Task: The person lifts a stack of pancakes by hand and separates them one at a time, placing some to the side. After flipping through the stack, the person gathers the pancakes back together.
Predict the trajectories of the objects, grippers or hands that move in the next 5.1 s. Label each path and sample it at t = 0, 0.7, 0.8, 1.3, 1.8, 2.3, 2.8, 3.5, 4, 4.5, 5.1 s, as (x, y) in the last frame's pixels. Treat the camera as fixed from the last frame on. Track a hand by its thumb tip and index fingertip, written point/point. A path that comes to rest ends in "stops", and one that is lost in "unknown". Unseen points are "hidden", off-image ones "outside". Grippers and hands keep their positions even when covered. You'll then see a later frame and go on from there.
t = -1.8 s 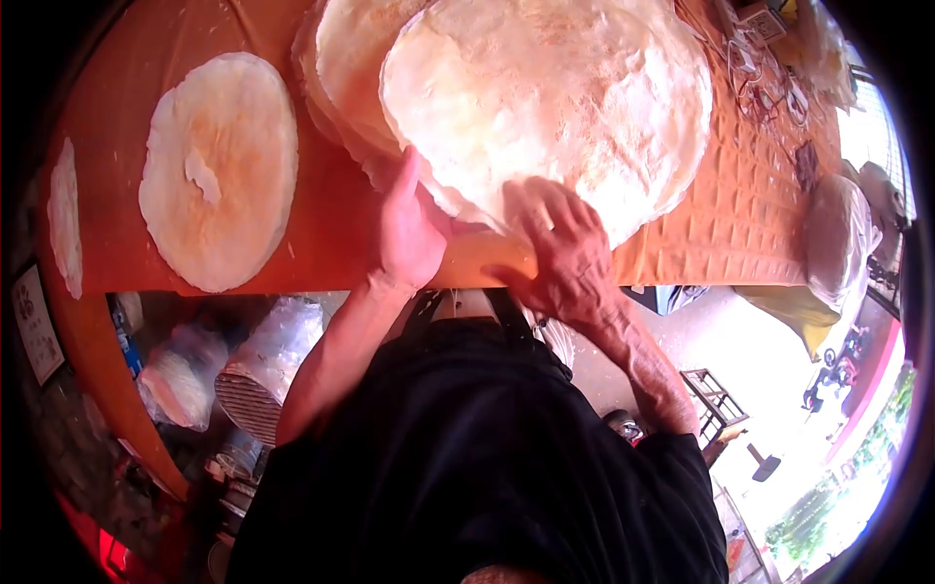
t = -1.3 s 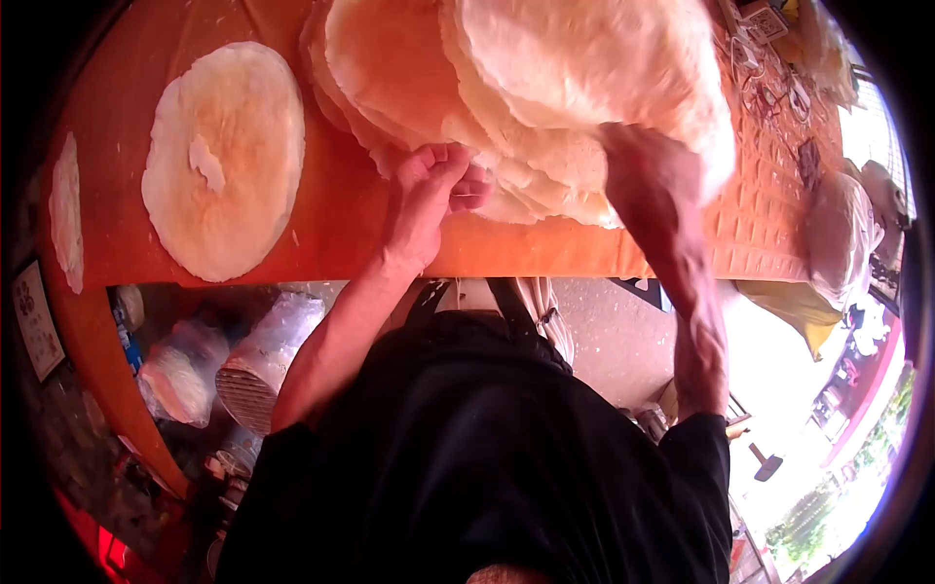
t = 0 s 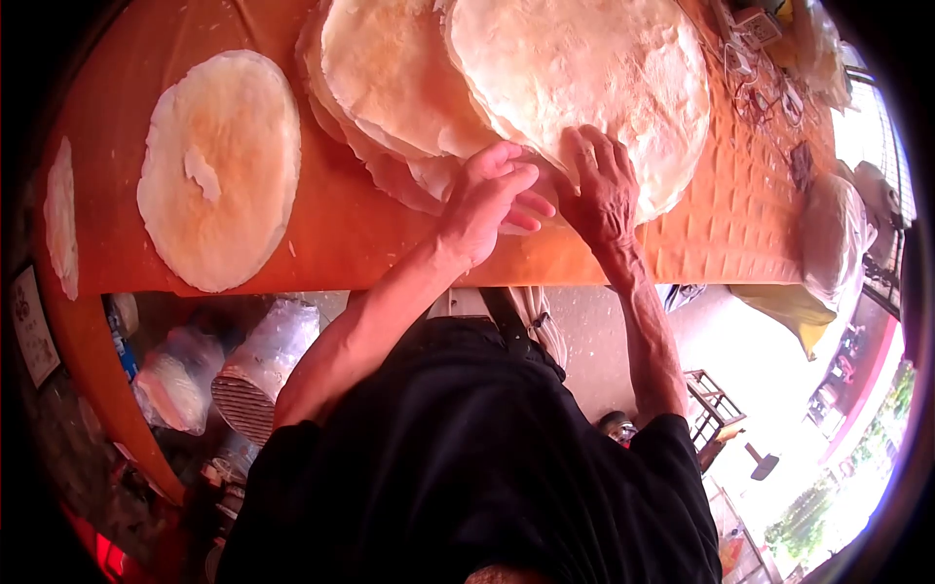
bunch of thin round pancakes: (574, 80) (502, 30) (487, 20) (441, 60) (444, 17) (431, 46) (441, 43) (406, 61) (444, 77) (438, 72) (435, 62)
left hand: (527, 165)/(534, 161) (402, 154)/(412, 146) (402, 150)/(414, 143) (382, 135)/(400, 143) (361, 119)/(388, 117) (371, 127)/(383, 129) (358, 106)/(390, 105) (271, 143)/(283, 114) (323, 105)/(331, 98) (330, 108)/(346, 84) (386, 112)/(379, 92)
right hand: (561, 170)/(574, 133) (525, 102)/(518, 105) (507, 103)/(499, 105) (417, 176)/(432, 103) (485, 67)/(479, 63) (485, 110)/(468, 107) (493, 128)/(486, 101) (594, 37)/(595, 23) (579, 49)/(589, 43) (449, 165)/(445, 114) (470, 91)/(461, 80)

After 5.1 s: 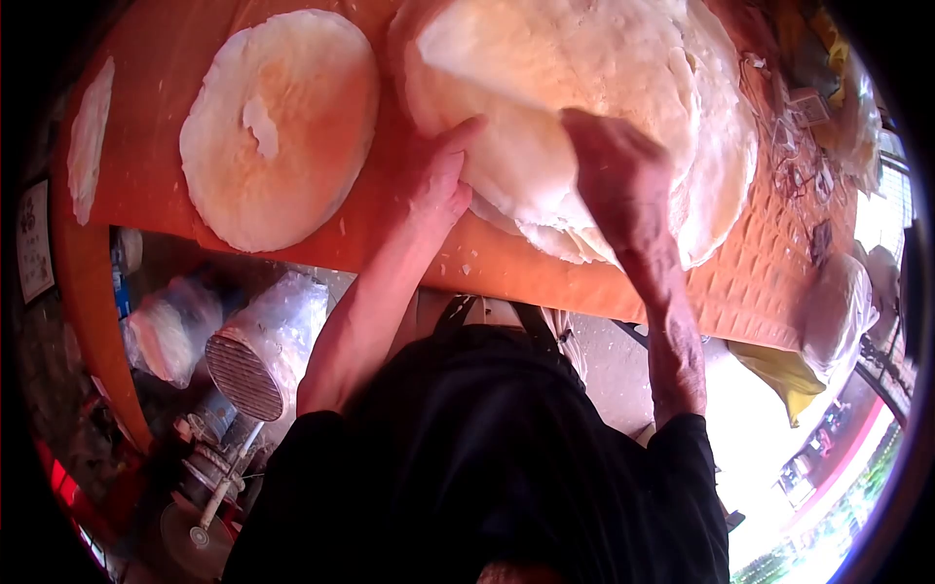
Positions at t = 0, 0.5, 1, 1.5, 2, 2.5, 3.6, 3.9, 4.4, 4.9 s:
bunch of thin round pancakes: (548, 88) (560, 103) (562, 96) (559, 106) (548, 106) (553, 145) (263, 138) (272, 129) (283, 123) (283, 123)
bunch of thin round pancakes: hidden hidden hidden hidden hidden hidden (615, 126) (615, 126) (615, 126) (657, 127)
left hand: (485, 120)/(475, 96) (480, 124)/(466, 95) (425, 132)/(452, 114) (448, 127)/(457, 97) (484, 111)/(461, 84) (470, 198)/(451, 161) (183, 224)/(190, 213) (191, 208)/(192, 203) (179, 205)/(176, 194) (525, 209)/(523, 194)

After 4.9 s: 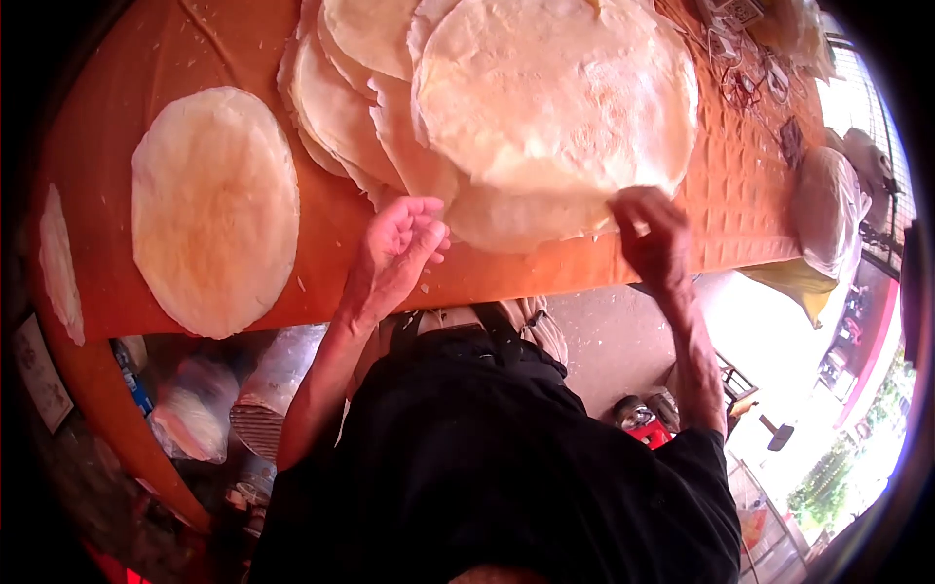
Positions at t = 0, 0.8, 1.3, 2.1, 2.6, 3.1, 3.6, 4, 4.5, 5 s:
bunch of thin round pancakes: (552, 91) (528, 108) (545, 134) (517, 131) (564, 36) (531, 67) (533, 30) outside (454, 4) outside
left hand: (441, 226)/(441, 207) (458, 186)/(455, 173) (430, 179)/(436, 167) (415, 196)/(428, 184) (387, 106)/(426, 111) (467, 162)/(480, 154) (481, 127)/(501, 111) (411, 94)/(417, 87) (393, 72)/(398, 73) (388, 56)/(405, 64)
right hand: (623, 202)/(623, 194) (526, 192)/(533, 171) (714, 128)/(720, 112) (454, 284)/(448, 230) (699, 104)/(687, 71) (581, 158)/(563, 142) (623, 93)/(617, 87) (586, 18)/(567, 13) (494, 49)/(484, 48) (429, 63)/(424, 41)

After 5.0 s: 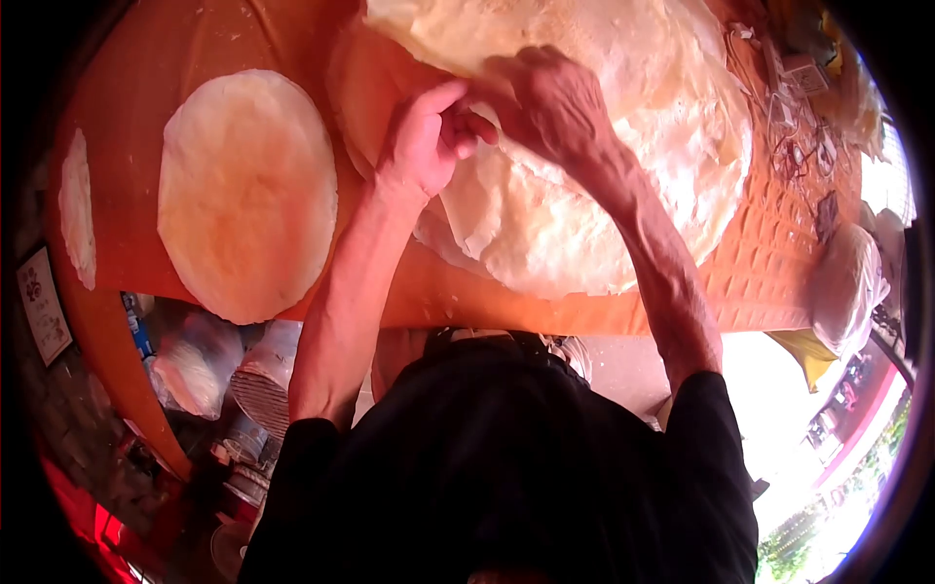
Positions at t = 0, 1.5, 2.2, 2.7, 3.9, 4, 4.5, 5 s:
bunch of thin round pancakes: (519, 26) (550, 111) (543, 107) (680, 70) (584, 54) (588, 61) (604, 97) (605, 98)
left hand: (460, 83)/(477, 96) (482, 167)/(488, 159) (468, 196)/(499, 193) (484, 172)/(498, 162) (521, 134)/(533, 134) (508, 165)/(519, 158) (538, 180)/(543, 176) (534, 180)/(540, 181)
right hand: (503, 100)/(502, 74) (813, 104)/(803, 101) (547, 220)/(546, 191) (739, 101)/(722, 82) (613, 108)/(594, 81) (642, 96)/(620, 67) (622, 168)/(611, 151) (619, 174)/(611, 149)

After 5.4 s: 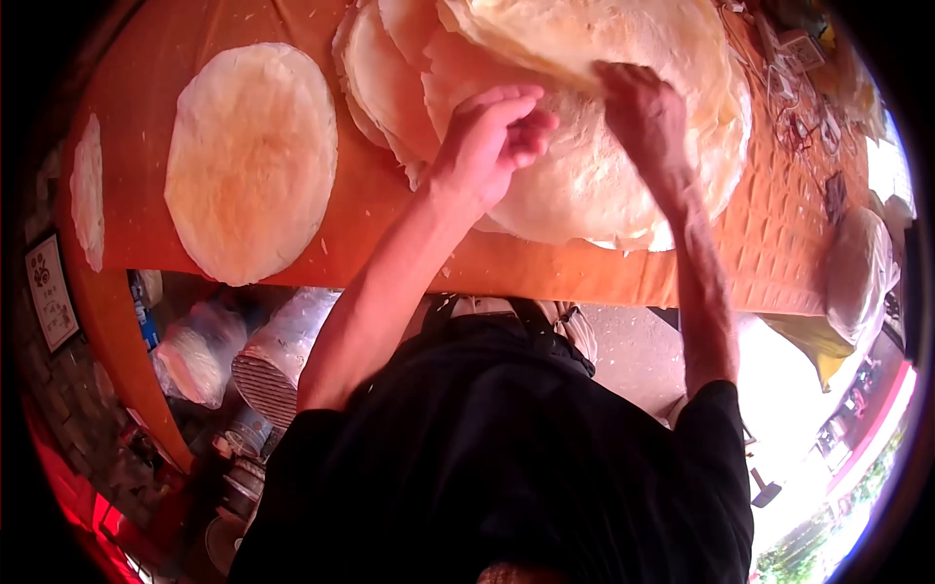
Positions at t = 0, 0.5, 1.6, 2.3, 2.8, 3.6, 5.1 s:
bunch of thin round pancakes: (584, 29) (572, 76) (599, 80) (595, 90) (473, 78) (478, 117) (254, 163)
left hand: (526, 107)/(530, 110) (477, 186)/(474, 176) (511, 208)/(505, 199) (421, 124)/(419, 103) (346, 143)/(347, 124) (337, 147)/(331, 133) (144, 255)/(140, 245)
right hand: (620, 81)/(611, 67) (590, 174)/(581, 168) (462, 167)/(503, 134) (447, 180)/(470, 140) (640, 62)/(651, 69) (631, 39)/(628, 35) (573, 185)/(586, 140)

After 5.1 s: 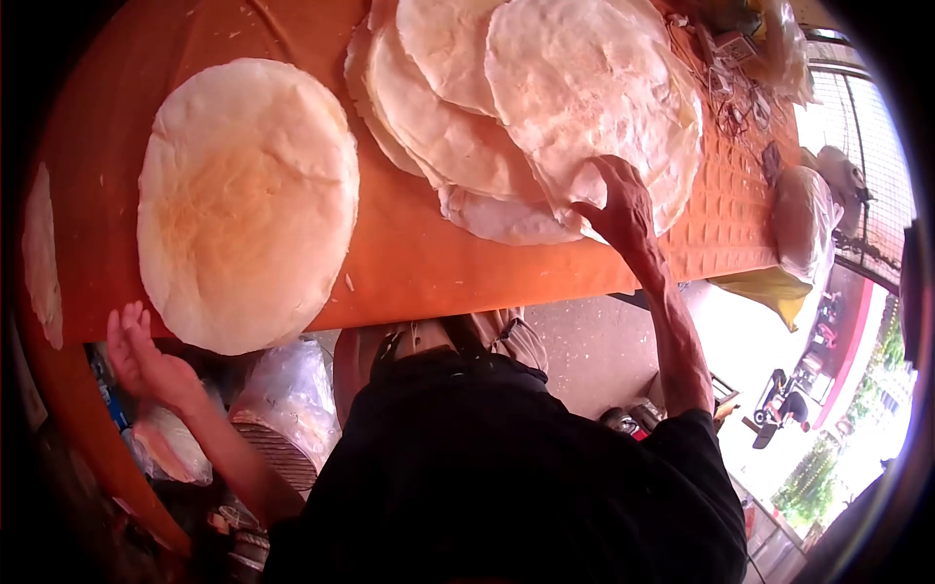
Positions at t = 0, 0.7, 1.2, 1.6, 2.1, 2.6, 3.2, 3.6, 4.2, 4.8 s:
bunch of thin round pancakes: (587, 99) (645, 86) (680, 56) (558, 31) (537, 38) (531, 39) (552, 76) (576, 96) (535, 98) (574, 56)
left hand: (132, 316)/(123, 305) (546, 189)/(535, 176) (476, 104)/(480, 103) (476, 87)/(477, 82) (474, 67)/(471, 61) (467, 76)/(474, 67) (515, 144)/(518, 137) (477, 163)/(487, 156) (478, 170)/(493, 177) (512, 155)/(514, 155)
right hand: (580, 196)/(590, 156) (693, 153)/(686, 149) (685, 79)/(680, 71) (579, 86)/(573, 87) (537, 67)/(541, 73) (500, 88)/(522, 76) (702, 35)/(701, 36) (792, 25)/(788, 26) (537, 180)/(539, 179) (651, 101)/(646, 97)

